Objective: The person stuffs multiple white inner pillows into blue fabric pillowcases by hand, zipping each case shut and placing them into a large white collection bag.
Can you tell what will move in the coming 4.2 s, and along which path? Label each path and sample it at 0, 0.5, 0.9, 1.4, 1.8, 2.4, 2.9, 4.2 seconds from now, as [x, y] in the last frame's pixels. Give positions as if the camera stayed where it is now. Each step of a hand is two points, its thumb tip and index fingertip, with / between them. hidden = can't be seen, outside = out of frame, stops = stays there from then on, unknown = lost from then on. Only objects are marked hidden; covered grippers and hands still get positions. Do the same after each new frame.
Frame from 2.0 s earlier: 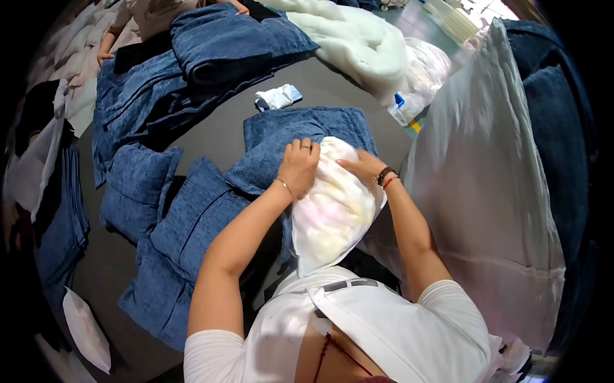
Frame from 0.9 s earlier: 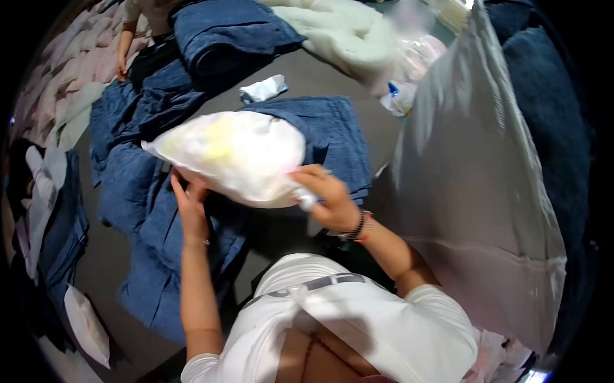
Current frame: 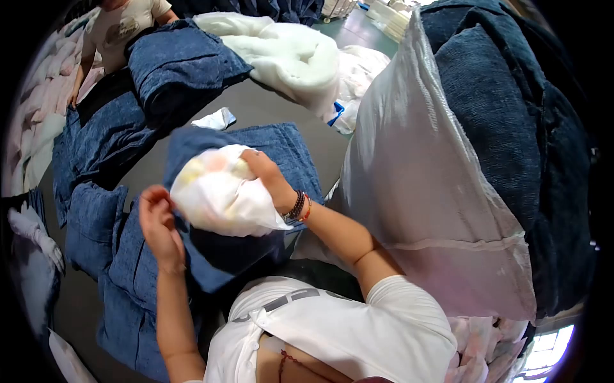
white inner pillow: [225, 191] [252, 211] [243, 198] [206, 178] [234, 179] [220, 181] [264, 187] [227, 204]
blue fabric pillowcase: [225, 244] [226, 167] [209, 185] [184, 194] [204, 185] [219, 193] [233, 206] [234, 209]
left hand: [167, 202]/[168, 186] [229, 207]/[220, 197] [220, 203]/[212, 198] [178, 190]/[171, 185] [222, 190]/[213, 197] [217, 205]/[211, 213] [251, 206]/[245, 208] [207, 213]/[203, 210]
right hand: [234, 184]/[235, 164] [263, 210]/[267, 193] [230, 209]/[232, 207] [198, 211]/[188, 191] [238, 194]/[226, 185] [188, 197]/[188, 194] [242, 229]/[239, 230] [233, 193]/[240, 189]

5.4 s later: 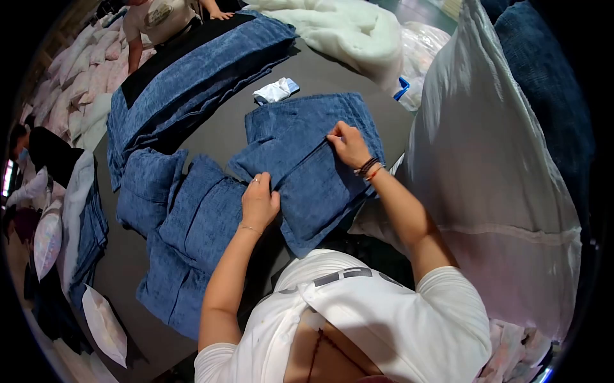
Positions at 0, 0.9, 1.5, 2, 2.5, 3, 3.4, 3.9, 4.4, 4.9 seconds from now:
blue fabric pillowcase: [302, 177] [317, 168] [313, 179] [314, 175] [314, 173] [314, 173] [314, 171] [312, 172] [305, 168] [310, 78]
left hand: [273, 190]/[269, 180] [328, 131]/[328, 126] [332, 131]/[331, 135] [333, 132]/[329, 135] [333, 131]/[328, 134] [331, 129]/[327, 132] [330, 131]/[326, 134] [329, 141]/[331, 137] [270, 191]/[273, 187] [217, 164]/[211, 155]
right hand: [328, 134]/[334, 133] [340, 137]/[341, 134] [326, 140]/[329, 141] [342, 138]/[343, 138] [337, 139]/[338, 137] [335, 138]/[332, 135] [335, 144]/[331, 140] [341, 137]/[341, 133] [322, 142]/[328, 142] [347, 80]/[343, 82]

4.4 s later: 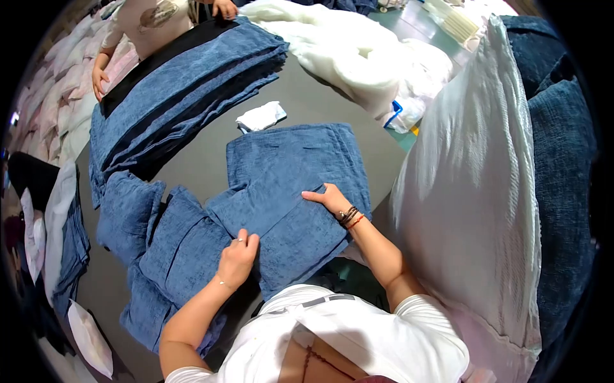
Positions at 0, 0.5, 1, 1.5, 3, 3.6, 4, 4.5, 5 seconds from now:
blue fabric pillowcase: [286, 215] [298, 105] stops
white inner pillow: [90, 338] [90, 338] [90, 338] [90, 338] [264, 226] [355, 205] [326, 204] [323, 219] [328, 243]
blue fabric pillowcase: [302, 148] [302, 148] [302, 148] [302, 148] [302, 148] [302, 148] [255, 176] [287, 157] [278, 184]
left hand: [249, 244]/[252, 241] [194, 216]/[187, 206] [110, 337]/[102, 342] [87, 333]/[89, 336] [248, 233]/[231, 220] [292, 179]/[288, 168] [280, 181]/[281, 172] [267, 173]/[261, 160] [288, 222]/[278, 220]
right hand: [306, 191]/[312, 186] [339, 112]/[334, 113] [322, 171]/[322, 174] [308, 167]/[314, 175] [284, 179]/[298, 155] [379, 196]/[389, 178] [338, 192]/[335, 154] [316, 189]/[311, 173] [328, 205]/[333, 193]

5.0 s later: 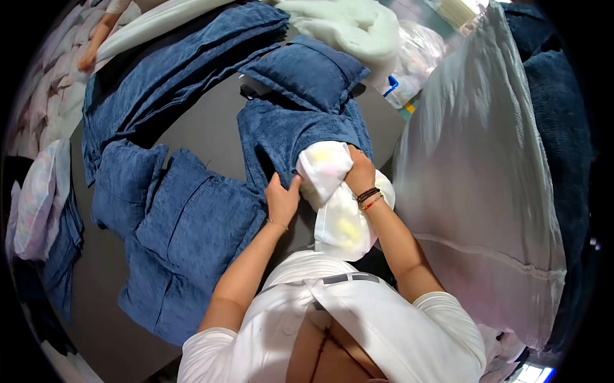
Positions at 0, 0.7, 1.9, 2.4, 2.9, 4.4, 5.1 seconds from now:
white inner pillow: [341, 196] [347, 172] [315, 214] [281, 198] [331, 154] [282, 153] [286, 153]
blue fabric pillowcase: [288, 139] [288, 137] [274, 150] [317, 146] [282, 189] [275, 164] [262, 159]
left hand: [300, 174]/[289, 174] [309, 169]/[303, 175] [260, 227]/[251, 224] [247, 181]/[241, 155] [304, 186]/[292, 170] [265, 134]/[256, 144] [274, 165]/[269, 161]
right hand: [339, 159]/[343, 147] [286, 140]/[289, 120] [361, 178]/[356, 165] [306, 236]/[293, 205] [334, 150]/[325, 133] [271, 170]/[266, 158] [258, 186]/[258, 182]

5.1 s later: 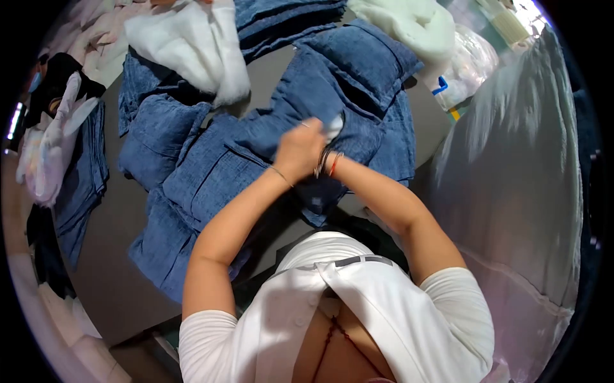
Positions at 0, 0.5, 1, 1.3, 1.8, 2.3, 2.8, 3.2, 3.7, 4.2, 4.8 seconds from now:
white inner pillow: [333, 129] [333, 139] [359, 135] [359, 167] [346, 152] [353, 155] [361, 151] hidden hidden hidden hidden
blue fabric pillowcase: [302, 134] [323, 177] [323, 162] [326, 164] [328, 173] [328, 171] [334, 164] [334, 170] [339, 177] [339, 180] [342, 183]
left hand: [321, 139]/[316, 134] [295, 142]/[300, 129] [324, 130]/[326, 125] [325, 166]/[326, 161] [294, 148]/[290, 149] [299, 149]/[298, 153] [298, 150]/[293, 164] [281, 155]/[276, 168] [367, 150]/[377, 146] [376, 151]/[370, 155] [384, 151]/[382, 150]
right hand: [298, 158]/[298, 154] [330, 159]/[337, 147] [328, 135]/[331, 138] [327, 158]/[328, 158] [317, 162]/[319, 159] [299, 179]/[308, 172] [311, 166]/[314, 164] [385, 145]/[383, 145] [366, 167]/[368, 163] [382, 159]/[384, 162] [383, 167]/[384, 163]

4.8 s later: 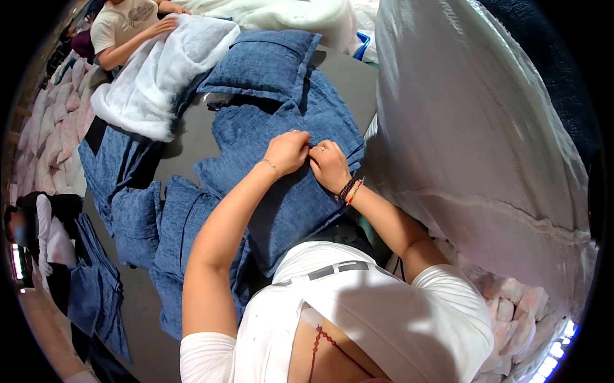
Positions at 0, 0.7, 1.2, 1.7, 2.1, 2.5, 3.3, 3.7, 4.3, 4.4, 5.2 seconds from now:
blue fabric pillowcase: [283, 191] [272, 180] [245, 177] hidden hidden hidden hidden hidden hidden hidden hidden
left hand: [306, 141]/[304, 141] [286, 180]/[292, 165] [210, 221]/[209, 219] [226, 223]/[223, 225] [228, 228]/[227, 229] [228, 229]/[226, 229] unknown
right hand: [312, 156]/[311, 152] [307, 152]/[310, 149] [224, 142]/[223, 123] unknown

